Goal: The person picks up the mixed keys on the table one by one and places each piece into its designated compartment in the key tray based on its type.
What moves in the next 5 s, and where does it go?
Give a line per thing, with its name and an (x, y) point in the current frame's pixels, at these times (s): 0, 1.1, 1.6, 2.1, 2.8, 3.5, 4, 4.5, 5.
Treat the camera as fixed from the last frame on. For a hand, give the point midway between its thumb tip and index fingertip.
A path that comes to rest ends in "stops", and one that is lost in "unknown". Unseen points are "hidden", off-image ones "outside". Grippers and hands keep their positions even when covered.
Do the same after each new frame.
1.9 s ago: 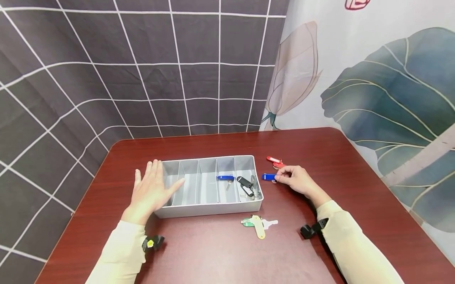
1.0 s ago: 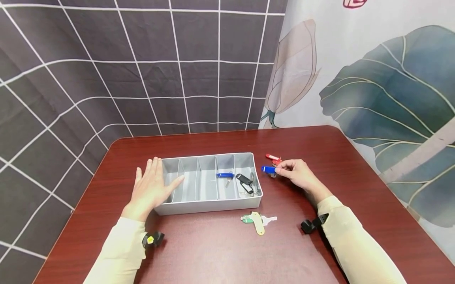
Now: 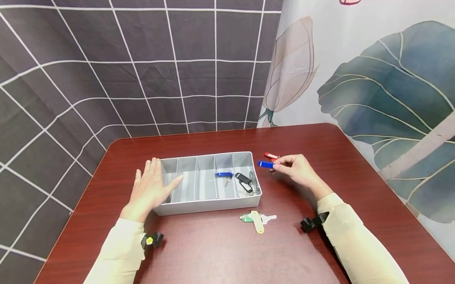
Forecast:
key with blue tag: (267, 165) (264, 156) (253, 152) (236, 152) (221, 160) (220, 163) (224, 166) (223, 167) (223, 180)
right hand: (276, 167) (274, 157) (265, 154) (246, 153) (232, 159) (230, 163) (233, 166) stops

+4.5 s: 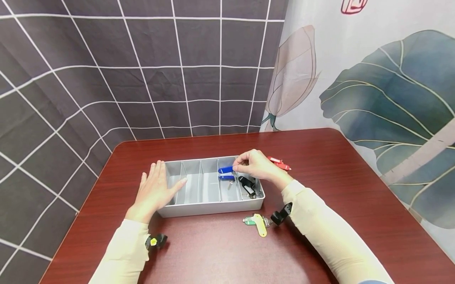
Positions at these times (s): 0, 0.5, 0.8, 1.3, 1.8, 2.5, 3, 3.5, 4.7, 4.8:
key with blue tag: (227, 170) (226, 182) stops
right hand: (236, 169) (237, 168) (238, 167) (259, 167) (271, 179) (275, 203) (271, 217) (271, 222) stops

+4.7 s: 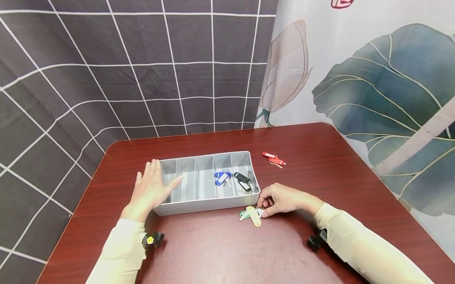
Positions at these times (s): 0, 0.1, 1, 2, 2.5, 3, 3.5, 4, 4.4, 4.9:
key with green tag: (247, 215) (247, 215) (251, 212) (262, 205) (260, 199) (256, 191) (248, 186) (233, 174) (224, 170) (211, 172)
right hand: (265, 215) (265, 215) (266, 214) (271, 202) (271, 197) (265, 189) (255, 179) (243, 170) (234, 166) (221, 165)

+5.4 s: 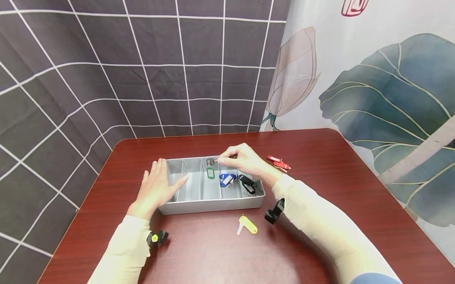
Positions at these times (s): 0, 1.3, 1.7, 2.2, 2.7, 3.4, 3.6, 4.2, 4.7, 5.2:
key with green tag: (210, 169) (214, 173) (215, 174) (230, 178) stops
gray five-compartment key tray: (212, 184) (212, 184) (212, 184) (212, 184) (212, 184) (212, 184) (212, 184) (214, 183) (222, 183) (225, 180)
right hand: (220, 162) (218, 164) (218, 165) (218, 165) (220, 160) (254, 155) (254, 162) (258, 166) (266, 165) (267, 163)

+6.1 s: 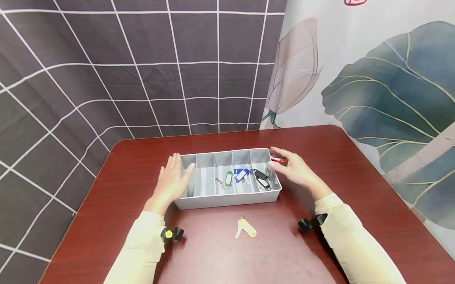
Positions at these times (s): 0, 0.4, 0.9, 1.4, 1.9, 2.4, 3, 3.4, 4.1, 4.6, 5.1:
key with yellow tag: (245, 227) (245, 227) (245, 227) (245, 227) (245, 227) (245, 225) (245, 225) (247, 225) (244, 224) (239, 224) (237, 219)
right hand: (273, 156) (271, 159) (251, 184) (243, 210) (243, 222) (243, 227) (246, 230) (250, 230) (245, 226) (244, 221) (243, 216)

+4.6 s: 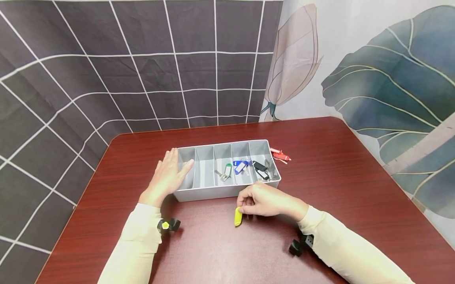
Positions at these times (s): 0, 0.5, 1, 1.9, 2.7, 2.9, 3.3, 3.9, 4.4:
key with yellow tag: (238, 216) (236, 212) (235, 208) (232, 191) (225, 175) (221, 172) (213, 166) (200, 168) (202, 174)
right hand: (243, 213) (242, 208) (241, 204) (241, 185) (236, 168) (232, 165) (221, 159) (206, 160) (208, 169)

